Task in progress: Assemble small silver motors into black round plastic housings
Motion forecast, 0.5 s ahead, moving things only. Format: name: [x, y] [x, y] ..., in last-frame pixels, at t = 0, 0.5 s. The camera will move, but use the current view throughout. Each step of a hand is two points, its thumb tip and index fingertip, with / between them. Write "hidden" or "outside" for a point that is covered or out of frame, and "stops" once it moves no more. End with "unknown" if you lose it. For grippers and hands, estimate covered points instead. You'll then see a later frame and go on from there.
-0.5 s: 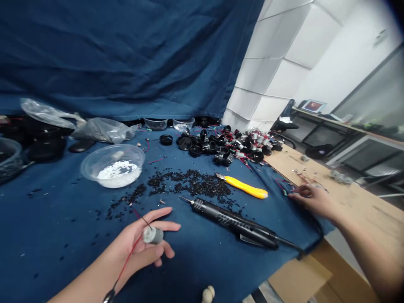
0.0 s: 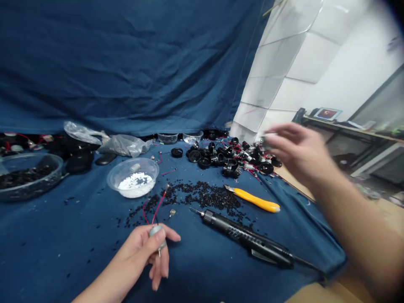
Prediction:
small silver motor with red and black wires: [158, 236] [148, 224]
small silver motor with red and black wires: [265, 141] [188, 161]
left hand: [170, 223]/[178, 239] [159, 210]/[165, 231]
right hand: [263, 140]/[263, 137] [184, 167]/[185, 162]

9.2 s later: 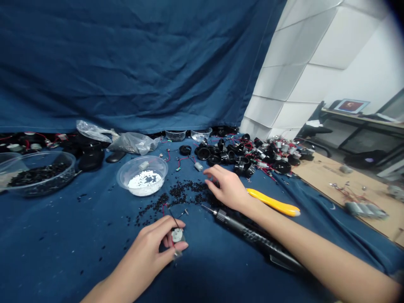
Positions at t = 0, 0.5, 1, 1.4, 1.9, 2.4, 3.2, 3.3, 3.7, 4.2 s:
small silver motor with red and black wires: [178, 236] [192, 242] [195, 247] [172, 228] [169, 214] [170, 217] [173, 221] [173, 220] [173, 224] [173, 228]
tiny white plastic gear: hidden hidden hidden hidden [185, 214] [185, 218] [185, 225] [185, 224] [184, 226] [184, 230]
left hand: [189, 239]/[189, 230] [202, 253]/[203, 239] [185, 259]/[195, 244] [180, 244]/[182, 222] [174, 223]/[173, 206] [175, 224]/[175, 209] [179, 223]/[179, 215] [179, 223]/[178, 215] [181, 233]/[181, 218] [183, 234]/[183, 226]

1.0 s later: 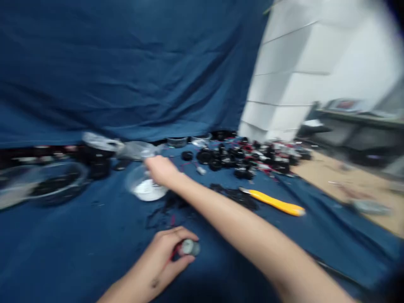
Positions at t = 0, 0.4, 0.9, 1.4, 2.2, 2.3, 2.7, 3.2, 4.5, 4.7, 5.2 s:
small silver motor with red and black wires: [189, 247] [166, 230] [162, 218] [164, 221] [167, 224] [167, 224] [167, 227] [167, 231] [153, 220] [157, 222] [159, 225]
tiny white plastic gear: hidden hidden [179, 216] [178, 220] [179, 227] [179, 227] [179, 229] [179, 232] [165, 261] [173, 246] [181, 246]
left hand: [181, 261]/[189, 245] [175, 244]/[176, 224] [168, 226]/[166, 210] [169, 227]/[169, 213] [173, 225]/[173, 218] [173, 225]/[172, 219] [175, 235]/[175, 222] [178, 236]/[177, 228] [164, 215]/[157, 233] [162, 208]/[164, 226] [165, 213]/[170, 223]
right hand: [129, 170]/[132, 165] [172, 188]/[171, 186] [174, 222]/[178, 212] [172, 227]/[179, 216] [177, 227]/[180, 222] [177, 227]/[180, 223] [175, 233]/[180, 225] [175, 235]/[180, 227] [169, 255]/[166, 259] [176, 243]/[174, 247] [174, 240]/[176, 243]

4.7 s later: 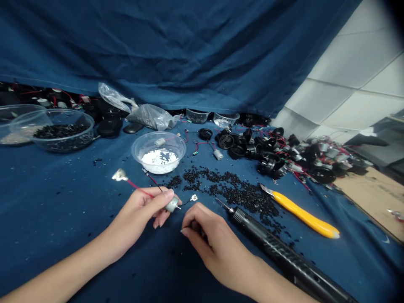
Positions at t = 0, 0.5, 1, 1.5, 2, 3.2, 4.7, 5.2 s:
small silver motor with red and black wires: [170, 203] [172, 206] [173, 206] [175, 209] [177, 212] [200, 211] [200, 218] [192, 206]
tiny white plastic gear: [182, 231] [191, 233] [191, 233] [191, 233] [191, 233] [191, 233] hidden hidden
left hand: [179, 189]/[177, 209] [182, 196]/[184, 207] [177, 199]/[179, 205] [183, 199]/[183, 207] [186, 214]/[184, 212] [184, 214]/[179, 224] [183, 234]/[178, 242] unknown
right hand: [186, 231]/[184, 235] [185, 228]/[187, 231] [326, 265]/[240, 290] [198, 233]/[195, 251] [194, 213]/[196, 227] [195, 209]/[197, 226] [193, 226]/[198, 228] [181, 221]/[192, 218]

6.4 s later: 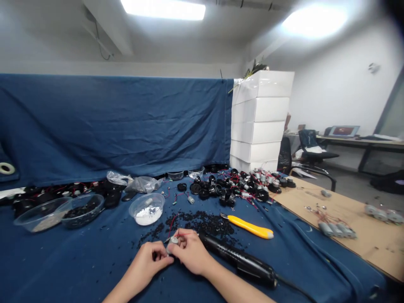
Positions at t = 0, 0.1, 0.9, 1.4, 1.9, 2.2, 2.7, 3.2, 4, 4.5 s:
small silver motor with red and black wires: [173, 244] [171, 248] [169, 256] [172, 255] [173, 259] [171, 256] [175, 257] [175, 258] [177, 254] [178, 253]
left hand: [176, 256]/[167, 265] [175, 257]/[167, 265] [176, 262]/[169, 268] [169, 267]/[167, 272] [169, 270]/[175, 245] [169, 268]/[176, 246] [169, 265]/[176, 241] [168, 266]/[177, 241] [166, 261]/[174, 241] [167, 260]/[173, 242]
right hand: [165, 245]/[171, 249] [163, 247]/[169, 251] [164, 262]/[171, 264] [169, 261]/[174, 262] [171, 266]/[171, 262] [173, 262]/[167, 256] [174, 266]/[171, 263] [174, 265]/[170, 265] [176, 262]/[171, 257] [176, 260]/[172, 256]

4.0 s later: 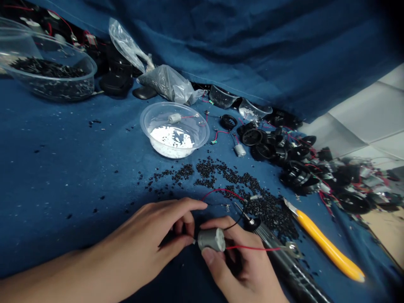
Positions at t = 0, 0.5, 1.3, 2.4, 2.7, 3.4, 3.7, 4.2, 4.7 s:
small silver motor with red and black wires: [211, 240] [213, 239] [223, 237] [215, 239] [215, 239] [212, 241] [209, 245] [207, 248] [208, 249]
left hand: [186, 233]/[209, 213] [187, 232]/[206, 212] [193, 236]/[194, 242] [191, 237]/[200, 246] [192, 239]/[199, 250] [189, 237]/[195, 247] [185, 238]/[197, 236] [183, 241]/[206, 229] [187, 240]/[206, 232]
right hand: [207, 252]/[199, 238] [207, 249]/[200, 237] [215, 243]/[211, 234] [206, 249]/[204, 230] [206, 250]/[204, 232] [202, 251]/[199, 237] [201, 259]/[197, 244] [198, 262]/[196, 248] [197, 260]/[200, 256]

